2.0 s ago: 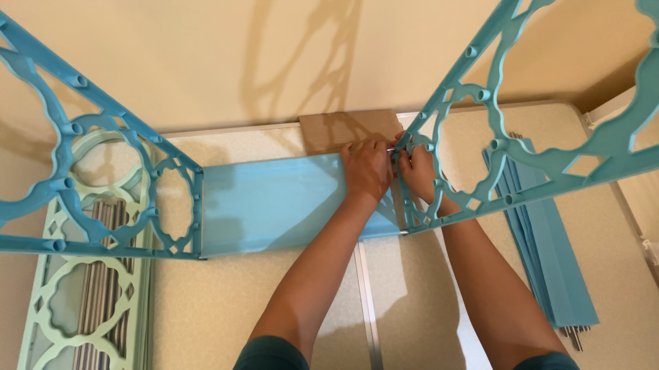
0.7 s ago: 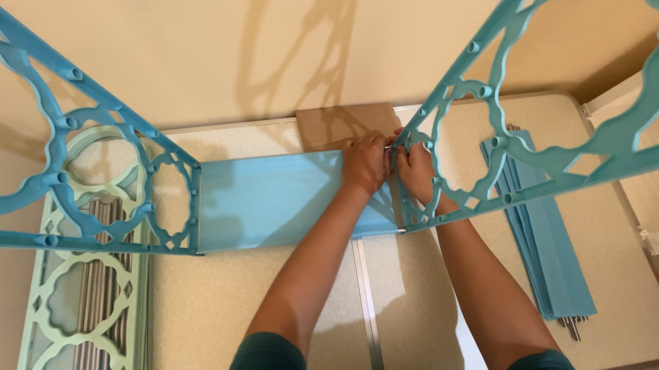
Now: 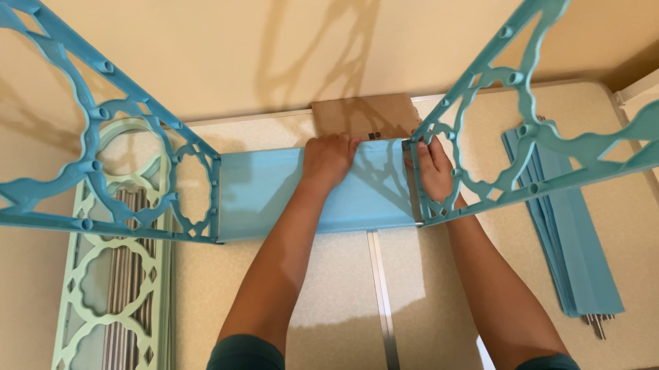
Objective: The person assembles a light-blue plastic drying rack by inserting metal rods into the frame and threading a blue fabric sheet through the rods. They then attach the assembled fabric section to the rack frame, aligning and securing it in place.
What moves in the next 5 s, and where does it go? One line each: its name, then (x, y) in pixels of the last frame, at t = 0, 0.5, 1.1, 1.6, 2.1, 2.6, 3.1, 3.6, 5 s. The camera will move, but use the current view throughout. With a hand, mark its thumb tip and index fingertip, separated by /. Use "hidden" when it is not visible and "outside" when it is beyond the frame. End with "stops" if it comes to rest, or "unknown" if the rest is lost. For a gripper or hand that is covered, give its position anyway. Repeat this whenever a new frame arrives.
light-blue plastic rack with fabric shelf: (317, 191) (317, 195) (319, 197) (334, 210) (333, 199) (333, 197) (331, 194) (331, 199) (329, 208)
left hand: (358, 138)/(344, 149) (360, 173)/(353, 151) (221, 236)/(206, 217) (190, 240)/(218, 232) (182, 157)/(216, 148) (194, 142)/(232, 137) (191, 144)/(234, 138) (192, 139)/(232, 138) (219, 230)/(220, 190)
right hand: (420, 143)/(413, 134) (420, 150)/(420, 135) (449, 217)/(441, 190) (478, 207)/(468, 188) (475, 122)/(439, 121) (457, 90)/(409, 97) (447, 89)/(399, 96) (451, 96)/(411, 102) (461, 175)/(433, 161)

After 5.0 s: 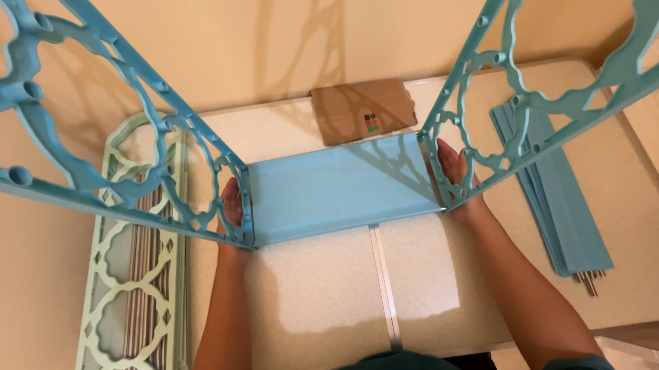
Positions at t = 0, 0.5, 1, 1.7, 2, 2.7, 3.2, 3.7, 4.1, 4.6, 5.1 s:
light-blue plastic rack with fabric shelf: (342, 188) (346, 184) (345, 176) (345, 176) (347, 184) (343, 203) (351, 192) (340, 192) (340, 190) (336, 203) (333, 204)
left hand: (238, 218)/(236, 182) (199, 151)/(220, 142) (207, 131)/(246, 122) (206, 130)/(246, 120) (213, 145)/(230, 136) (296, 274)/(284, 259) (337, 158)/(331, 150) (372, 139)/(361, 153) (375, 138)/(363, 150) (404, 147)/(391, 154) (407, 148)/(399, 155)
right hand: (467, 151)/(438, 142) (478, 93)/(447, 98) (456, 73)/(405, 86) (452, 74)/(404, 87) (454, 97)/(442, 93) (430, 248)/(431, 233) (508, 195)/(494, 181) (447, 135)/(424, 130) (448, 136)/(427, 128) (435, 144)/(425, 131) (433, 146)/(421, 136)

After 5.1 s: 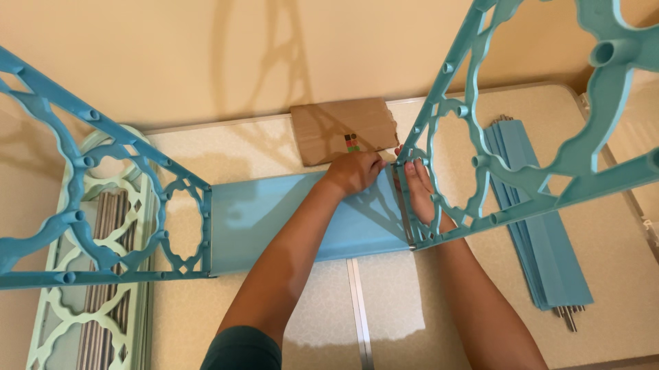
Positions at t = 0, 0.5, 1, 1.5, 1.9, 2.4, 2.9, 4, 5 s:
light-blue plastic rack with fabric shelf: (307, 218) (305, 217) (306, 210) (305, 209) (300, 212) (305, 218) (305, 222) (312, 217) (318, 209)
left hand: (384, 162)/(376, 167) (384, 162)/(375, 171) (383, 188)/(381, 165) (372, 256)/(386, 242) (372, 256)/(386, 243) (365, 267)/(374, 253) (217, 284)/(175, 262) (220, 280)/(195, 260) (178, 236)/(205, 207)
right hand: (409, 161)/(398, 149) (406, 163)/(397, 151) (412, 162)/(404, 160) (417, 244)/(411, 230) (412, 253)/(411, 233) (405, 256)/(416, 231) (410, 245)/(418, 222) (419, 235)/(428, 209) (450, 175)/(419, 161)

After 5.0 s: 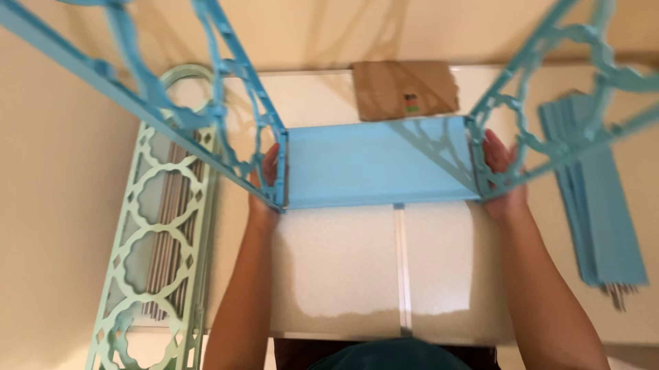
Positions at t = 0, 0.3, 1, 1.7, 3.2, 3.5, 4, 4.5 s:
light-blue plastic rack with fabric shelf: (381, 162) (377, 161) (372, 158) (376, 155) (401, 171) (401, 171) (402, 165) (406, 167)
left hand: (254, 165)/(276, 147) (246, 161)/(267, 145) (246, 135)/(266, 124) (239, 145)/(266, 127) (326, 200)/(290, 180) (328, 199)/(293, 177) (330, 196)/(295, 175) (332, 219)/(287, 194)
right hand: (518, 146)/(484, 134) (516, 145)/(484, 132) (517, 120)/(484, 113) (507, 120)/(478, 114) (484, 205)/(516, 186) (485, 208)/(520, 193) (490, 212)/(513, 196) (493, 220)/(527, 202)

